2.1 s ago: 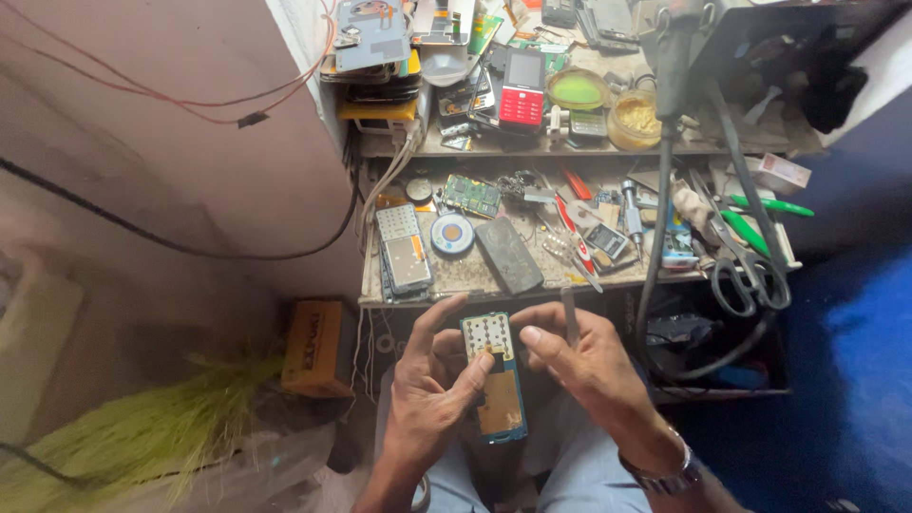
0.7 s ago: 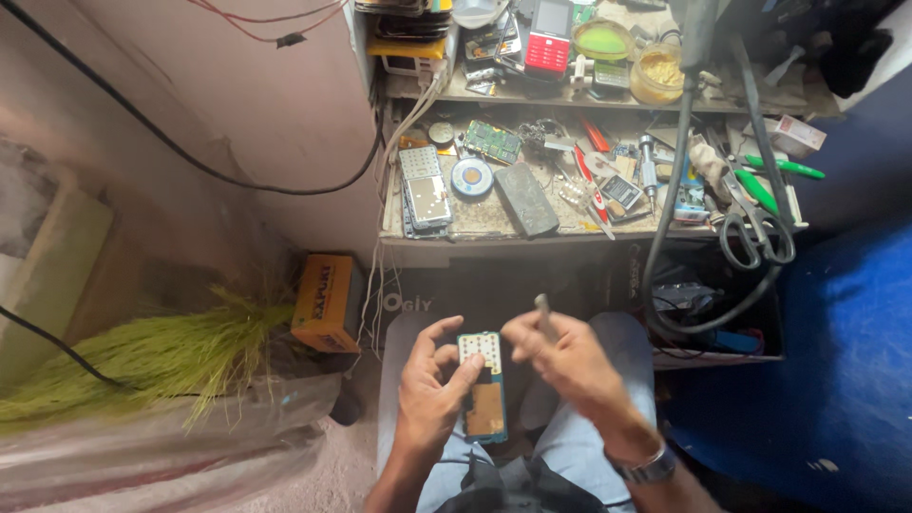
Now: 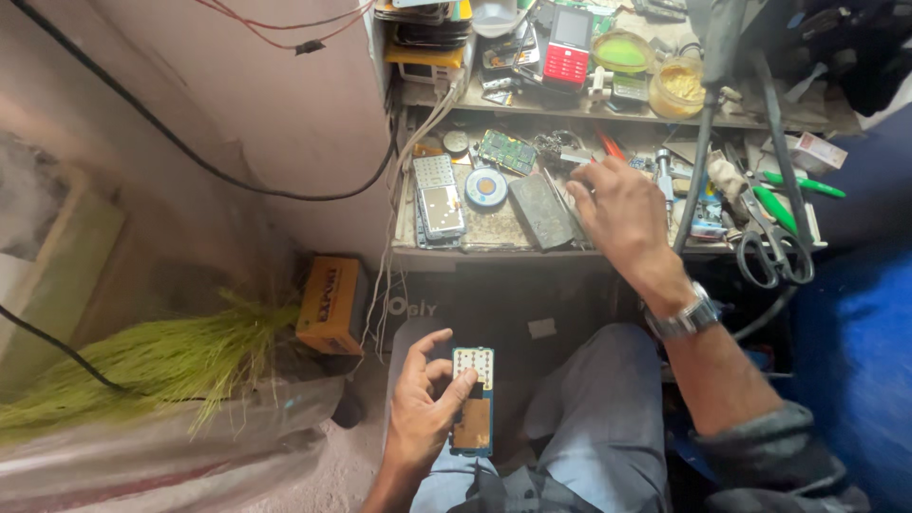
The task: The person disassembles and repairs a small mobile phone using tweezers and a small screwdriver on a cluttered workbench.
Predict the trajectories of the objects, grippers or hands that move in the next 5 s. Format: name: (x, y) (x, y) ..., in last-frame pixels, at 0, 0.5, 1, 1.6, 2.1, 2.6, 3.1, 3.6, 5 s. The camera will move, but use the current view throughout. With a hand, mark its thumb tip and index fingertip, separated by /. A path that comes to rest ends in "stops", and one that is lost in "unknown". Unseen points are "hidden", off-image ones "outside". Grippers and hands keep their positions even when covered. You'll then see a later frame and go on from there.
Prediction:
blue phone circuit board: (472, 400) (510, 405) (542, 361) (531, 390) (529, 391) (530, 382) (592, 352) (609, 340) (560, 371)
phone front housing with white keypad: (439, 194) (439, 194) (439, 194) (439, 194) (439, 194) (439, 194) (439, 194) (452, 195) (510, 368)
left hand: (474, 375)/(451, 333) (521, 384)/(496, 308) (469, 338)/(442, 296) (536, 371)/(524, 323) (528, 367)/(515, 308) (485, 339)/(468, 298) (494, 227)/(427, 169) (471, 226)/(405, 169) (522, 380)/(496, 331)
right hand: (567, 189)/(572, 183) (533, 372)/(523, 375) (585, 349)/(574, 350) (559, 380)/(553, 381) (560, 380)/(554, 382) (575, 371)/(568, 373) (634, 367)/(621, 353) (626, 375)/(613, 350) (566, 396)/(553, 386)

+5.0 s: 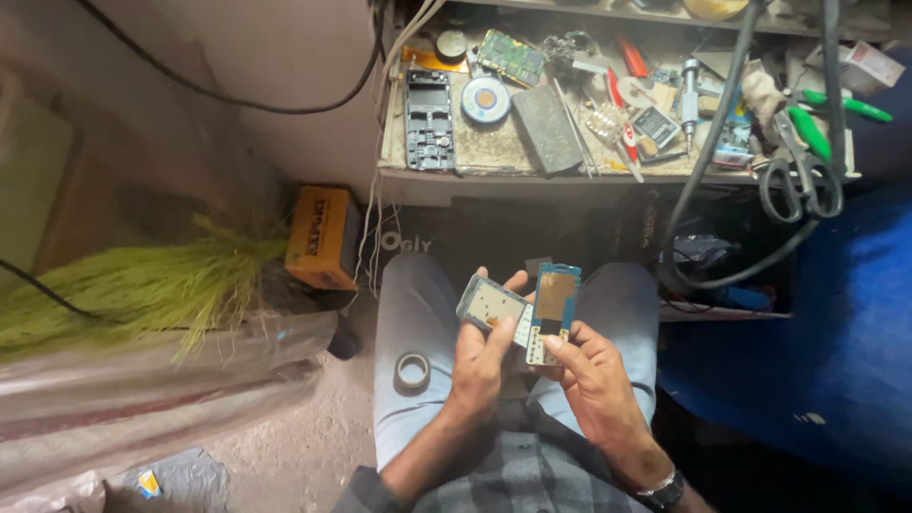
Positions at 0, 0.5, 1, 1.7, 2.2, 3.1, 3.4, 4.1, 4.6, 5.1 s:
blue phone circuit board: (551, 313) (556, 311) (505, 307) (497, 310) (497, 307) (496, 314) (500, 325) (513, 353) (516, 360) (502, 346)
left hand: (509, 321)/(485, 269) (491, 312)/(489, 288) (484, 316)/(492, 283) (477, 317)/(493, 283) (478, 321)/(497, 286) (497, 322)/(500, 294) (498, 327)/(504, 301) (514, 344)/(519, 326) (518, 352)/(524, 331) (501, 330)/(510, 319)
right hand: (556, 339)/(543, 329) (564, 338)/(569, 319) (529, 340)/(519, 309) (501, 363)/(502, 319) (508, 360)/(509, 324) (509, 361)/(513, 323) (523, 335)/(519, 326) (526, 323)/(514, 316) stops

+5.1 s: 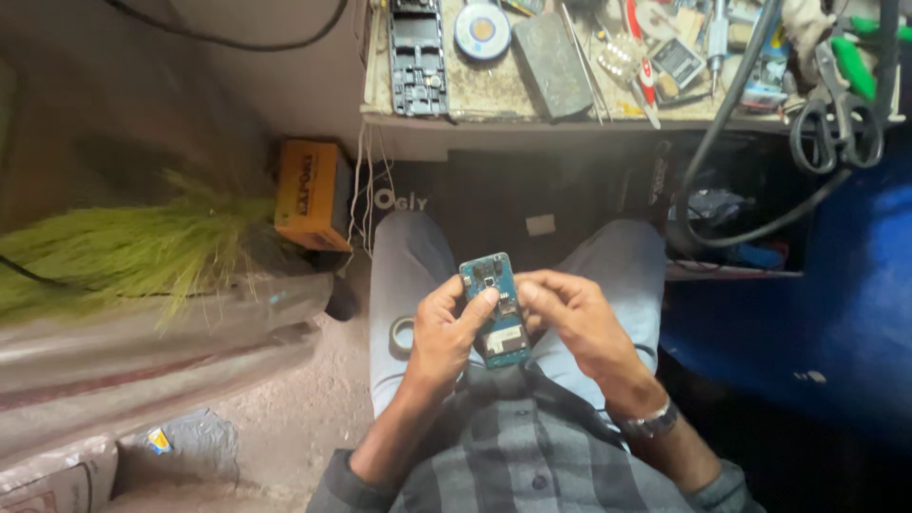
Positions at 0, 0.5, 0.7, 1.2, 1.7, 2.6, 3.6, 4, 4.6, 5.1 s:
blue phone circuit board: (494, 309) (497, 322) (497, 323) (472, 304) (489, 288) (501, 309) (504, 286) (503, 289) (504, 296) (503, 303)
left hand: (494, 293)/(503, 282) (498, 305)/(508, 290) (501, 306)/(508, 294) (473, 285)/(477, 278) (490, 327)/(492, 329) (481, 306)/(487, 296) (490, 301)/(481, 288) (489, 301)/(481, 289) (477, 302)/(470, 290) (483, 302)/(480, 287)
right hand: (525, 287)/(505, 280) (518, 286)/(506, 279) (518, 285)/(506, 280) (496, 328)/(486, 321) (511, 315)/(499, 307) (512, 316)/(501, 308) (504, 313)/(509, 305) (503, 314)/(509, 302) (510, 319)/(503, 306) (514, 318)/(503, 305)

